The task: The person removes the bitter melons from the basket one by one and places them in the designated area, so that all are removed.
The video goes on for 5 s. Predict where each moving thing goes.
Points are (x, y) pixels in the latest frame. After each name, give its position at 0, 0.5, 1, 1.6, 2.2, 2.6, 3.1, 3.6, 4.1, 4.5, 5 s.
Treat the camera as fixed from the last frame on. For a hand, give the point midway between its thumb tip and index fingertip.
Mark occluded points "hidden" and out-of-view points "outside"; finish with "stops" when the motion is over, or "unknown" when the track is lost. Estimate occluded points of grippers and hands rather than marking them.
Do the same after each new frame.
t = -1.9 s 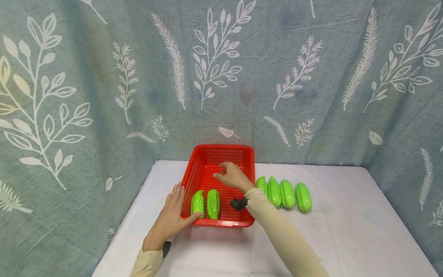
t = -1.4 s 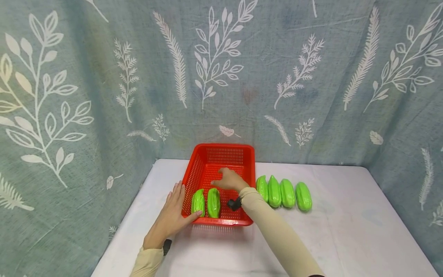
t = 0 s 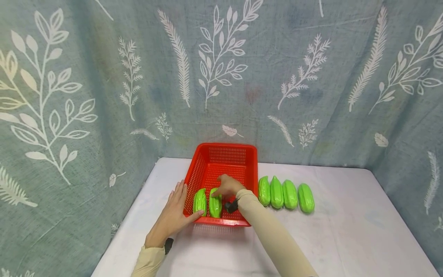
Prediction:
green bitter melon: (215, 203) (215, 201) (216, 197) (219, 191) (221, 187) (225, 184) (233, 182) (244, 179) (253, 179) (262, 178) (275, 179)
right hand: (206, 187) (207, 188) (208, 187) (208, 180) (211, 174) (216, 171) (225, 169) (236, 166) (246, 165) (256, 165) (269, 166)

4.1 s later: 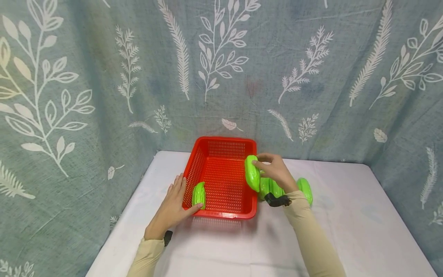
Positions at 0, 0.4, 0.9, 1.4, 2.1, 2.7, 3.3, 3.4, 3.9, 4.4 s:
green bitter melon: (253, 173) (261, 173) (274, 174) (288, 176) (305, 179) (317, 183) (320, 189) (320, 189) (318, 192) (317, 193)
right hand: (246, 159) (255, 160) (269, 161) (283, 162) (299, 164) (311, 169) (315, 174) (315, 175) (313, 179) (310, 180)

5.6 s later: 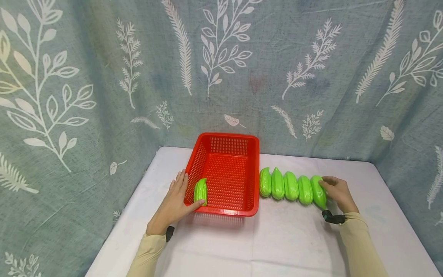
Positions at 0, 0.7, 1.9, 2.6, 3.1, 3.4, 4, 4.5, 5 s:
right hand: (313, 179) (314, 178) (308, 161) (276, 153) (247, 151) (230, 151) (211, 158) (202, 166) (198, 174)

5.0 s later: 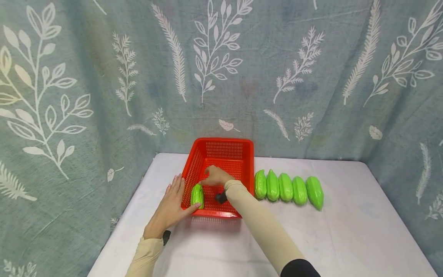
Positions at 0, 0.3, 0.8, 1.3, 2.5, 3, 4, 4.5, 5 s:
green bitter melon: (197, 196) (197, 196) (198, 196) (200, 195) (210, 181) (218, 175) (247, 168) (266, 168) (282, 169)
right hand: (194, 178) (193, 183) (189, 189) (189, 193) (200, 172) (209, 167) (239, 160) (259, 159) (276, 159)

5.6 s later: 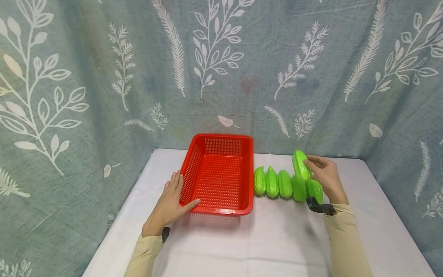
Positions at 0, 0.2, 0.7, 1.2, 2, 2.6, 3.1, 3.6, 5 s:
green bitter melon: (301, 166) (307, 167) (320, 171) (328, 178) (329, 187) (328, 189) stops
right hand: (296, 157) (302, 158) (316, 163) (323, 170) (325, 180) (324, 182) (323, 183) (322, 183) (329, 173)

